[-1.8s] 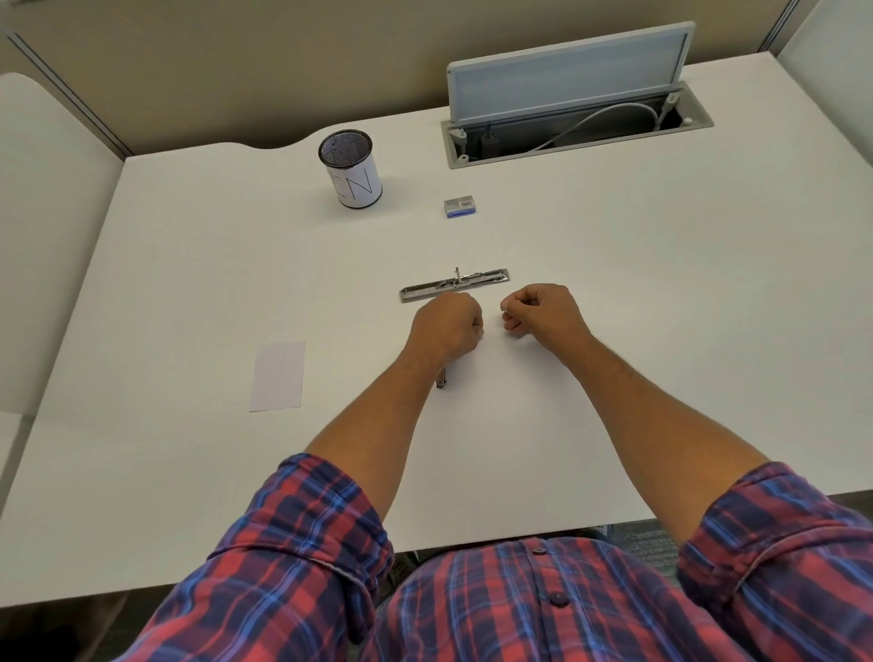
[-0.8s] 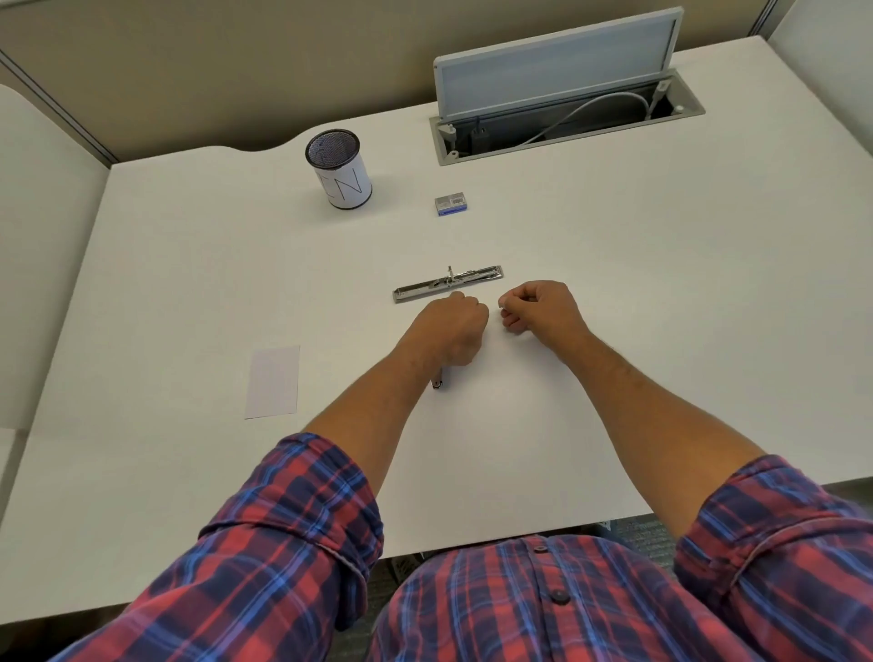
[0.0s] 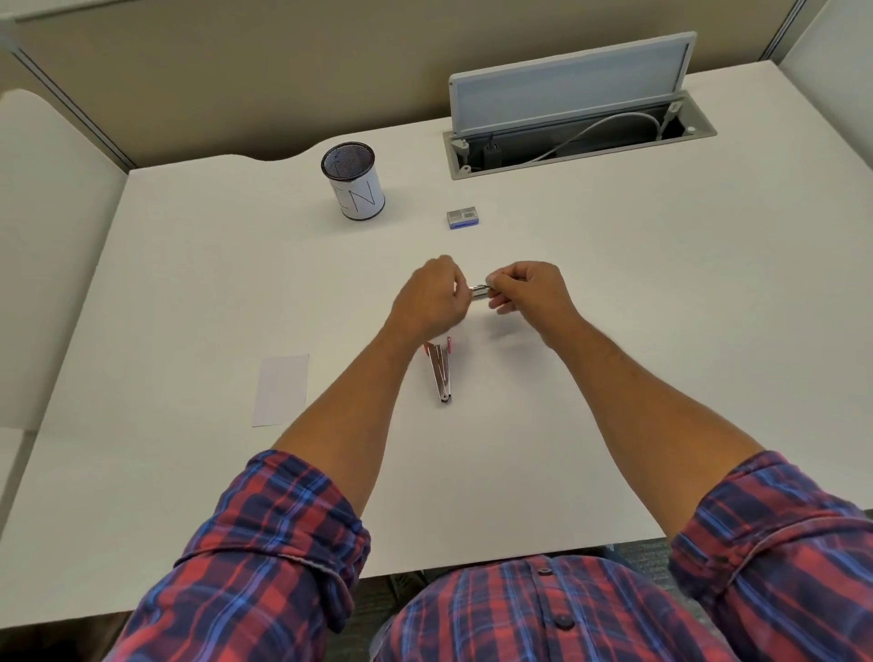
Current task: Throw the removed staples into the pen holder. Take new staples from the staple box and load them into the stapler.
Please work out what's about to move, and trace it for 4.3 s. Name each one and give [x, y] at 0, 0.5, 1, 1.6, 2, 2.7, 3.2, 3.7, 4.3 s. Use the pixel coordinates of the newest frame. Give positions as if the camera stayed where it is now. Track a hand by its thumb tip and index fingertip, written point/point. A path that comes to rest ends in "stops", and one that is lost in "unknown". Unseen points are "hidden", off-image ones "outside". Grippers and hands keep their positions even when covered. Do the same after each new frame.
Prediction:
left hand: [461, 278]/[453, 283] [353, 187]/[348, 194] [331, 146]/[331, 161] [336, 154]/[335, 158] [339, 155]/[341, 161] [339, 159]/[342, 161] [385, 193]/[373, 203] [421, 233]/[400, 249] [433, 287]/[414, 305]
right hand: [495, 282]/[490, 287] [399, 178]/[398, 186] [364, 137]/[365, 146] [364, 146]/[368, 151] [364, 146]/[367, 153] [380, 143]/[379, 146] [401, 180]/[417, 183] [418, 233]/[433, 236] [433, 283]/[444, 290]

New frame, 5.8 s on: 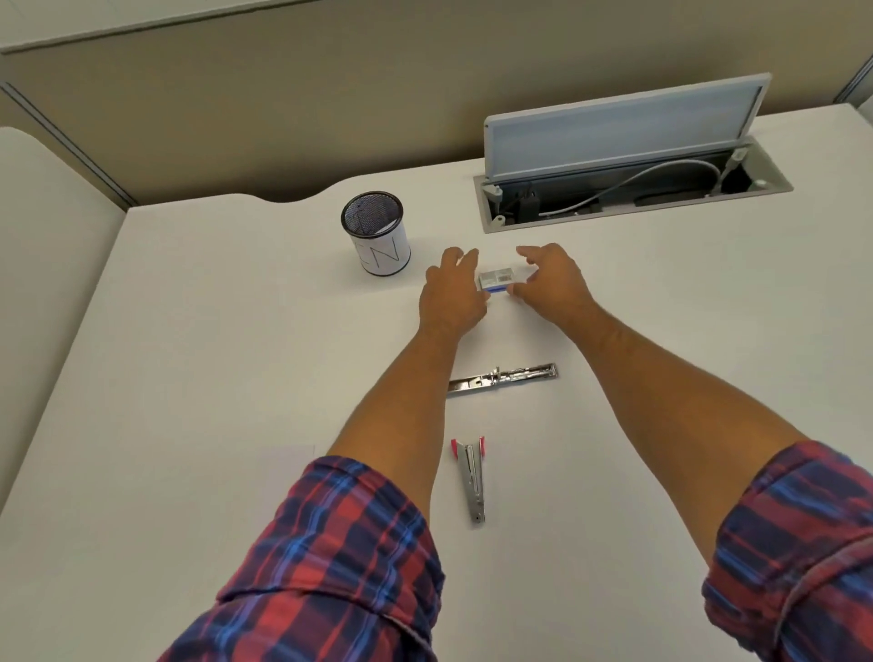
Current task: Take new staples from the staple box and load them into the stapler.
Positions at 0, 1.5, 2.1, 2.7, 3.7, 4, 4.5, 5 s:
right hand: [506, 289]/[520, 251] [515, 280]/[520, 263] [520, 276]/[513, 266] [520, 277]/[515, 270] [510, 266]/[522, 271] [509, 268]/[526, 265] [543, 259]/[552, 265] [520, 271]/[521, 266]

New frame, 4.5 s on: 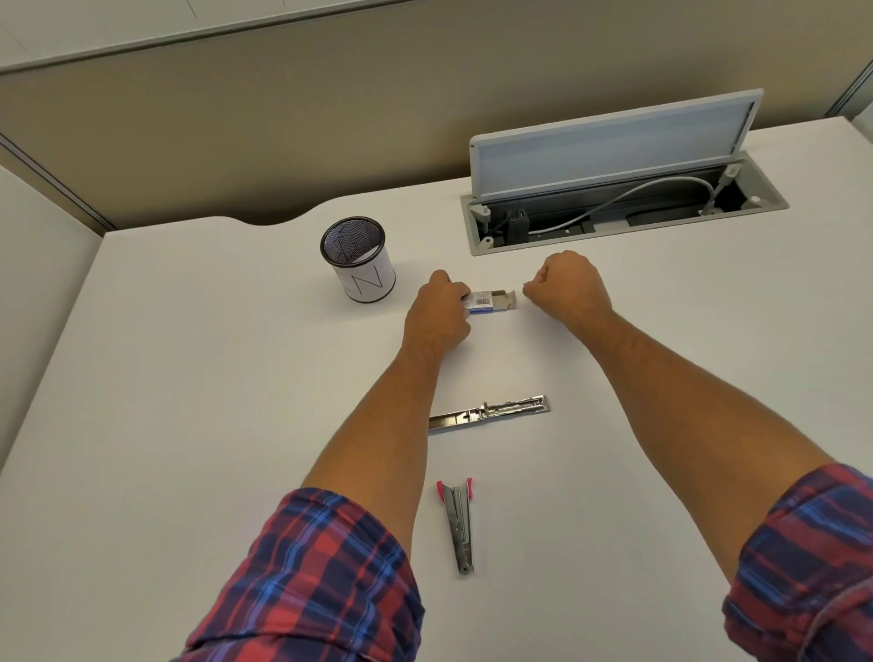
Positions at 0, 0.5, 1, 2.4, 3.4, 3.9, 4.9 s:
strip of new staples: hidden hidden hidden hidden hidden [471, 357] [476, 442]
left hand: [463, 312]/[463, 292] [465, 311]/[465, 290] [463, 311]/[465, 294] [502, 334]/[509, 316] [479, 341]/[483, 297] [449, 366]/[461, 357] [473, 442]/[465, 437]
right hand: [533, 285]/[543, 291] [509, 298]/[511, 292] [496, 296]/[504, 298] [529, 311]/[533, 299] [516, 322]/[510, 313] [478, 361]/[472, 353] [497, 457]/[490, 441]

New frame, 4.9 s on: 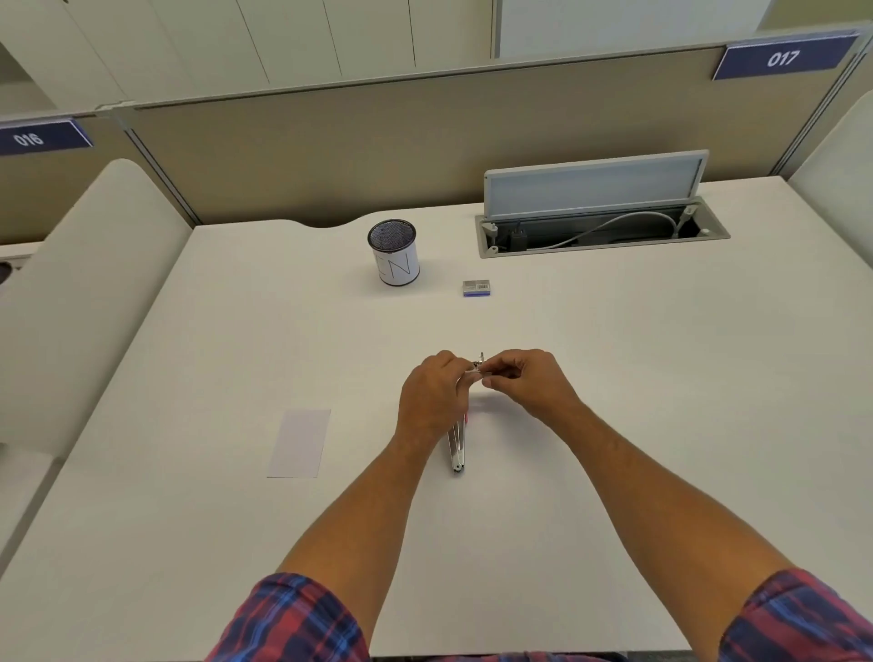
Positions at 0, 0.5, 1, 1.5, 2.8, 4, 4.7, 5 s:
left hand: [471, 374]/[466, 372] [453, 380]/[476, 361] [464, 372]/[480, 361] [476, 374]/[482, 359] [470, 371]/[476, 355] [481, 378]/[478, 370] [482, 380]/[474, 373] [473, 361]/[463, 336]
right hand: [488, 385]/[484, 373] [515, 380]/[510, 369] [514, 365]/[512, 357] [504, 365]/[502, 358] [539, 366]/[546, 352] [524, 373]/[524, 354] [517, 369]/[512, 357] [499, 366]/[497, 365]

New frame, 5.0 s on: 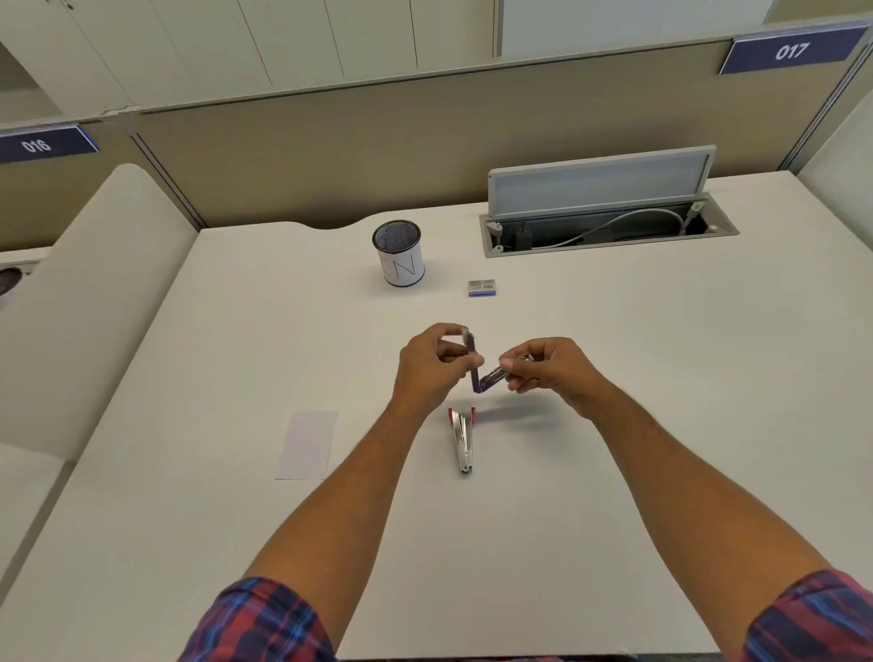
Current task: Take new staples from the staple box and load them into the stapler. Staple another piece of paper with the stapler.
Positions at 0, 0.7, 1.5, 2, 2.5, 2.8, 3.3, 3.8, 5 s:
silver metal stapler: [482, 375] [465, 378] [448, 394] [434, 405] [425, 410] [426, 414] [441, 386] [459, 371] [460, 382]
small white piece of paper: [307, 445] [307, 445] [307, 445] [307, 445] [311, 429] [312, 428] [374, 414] [419, 416] [415, 390]
left hand: [480, 361]/[469, 337] [477, 397]/[481, 389] [449, 409]/[453, 407] [434, 415]/[437, 412] [325, 431]/[291, 427] [324, 433]/[295, 428] [390, 403]/[379, 396] [415, 417]/[399, 400] [411, 401]/[404, 379]
right hand: [505, 367]/[503, 366] [473, 367]/[470, 348] [427, 382]/[455, 401] [412, 389]/[445, 410] [403, 392]/[439, 410] [405, 397]/[438, 412] [410, 387]/[434, 398] [427, 381]/[437, 385] [438, 395]/[440, 391]

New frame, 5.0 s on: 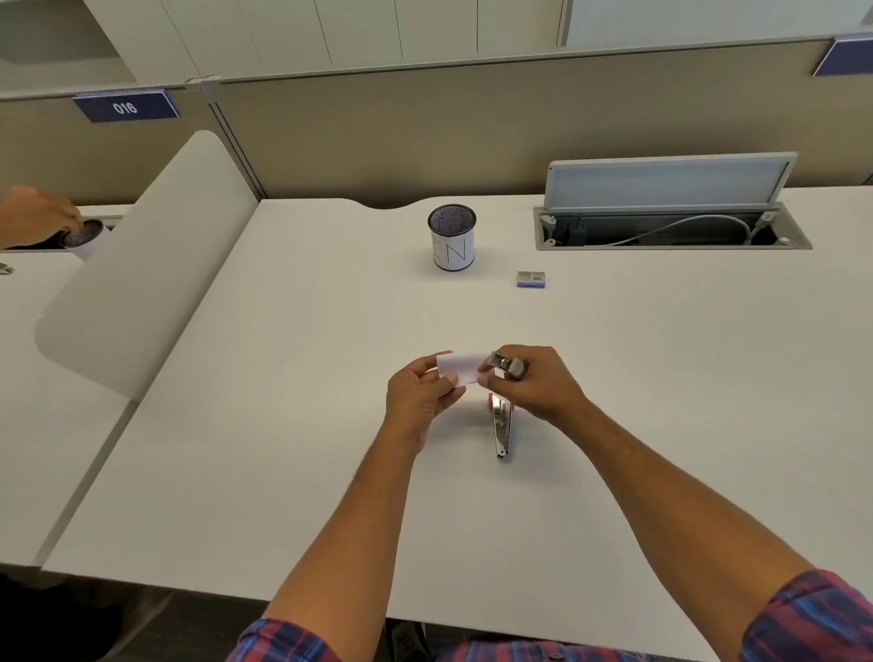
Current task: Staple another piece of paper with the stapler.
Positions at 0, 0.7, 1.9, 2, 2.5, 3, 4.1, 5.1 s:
silver metal stapler: [507, 366] [528, 342] [522, 346] [522, 347] [531, 342] stops
small white piece of paper: [462, 369] [481, 361] [476, 346] [476, 347] [469, 342] [473, 344] [477, 345] [466, 339]
left hand: [456, 379]/[451, 358] [470, 374]/[471, 367] [468, 364]/[467, 369] [468, 364]/[468, 369] [463, 360]/[465, 366] [465, 359]/[467, 363] [466, 355]/[472, 367] [466, 355]/[465, 352]
right hand: [484, 377]/[486, 372] [492, 349]/[502, 351] [486, 355]/[501, 363] [484, 354]/[501, 366] [493, 343]/[502, 349] [496, 351]/[505, 355] [492, 352]/[513, 345] [497, 336]/[500, 354]

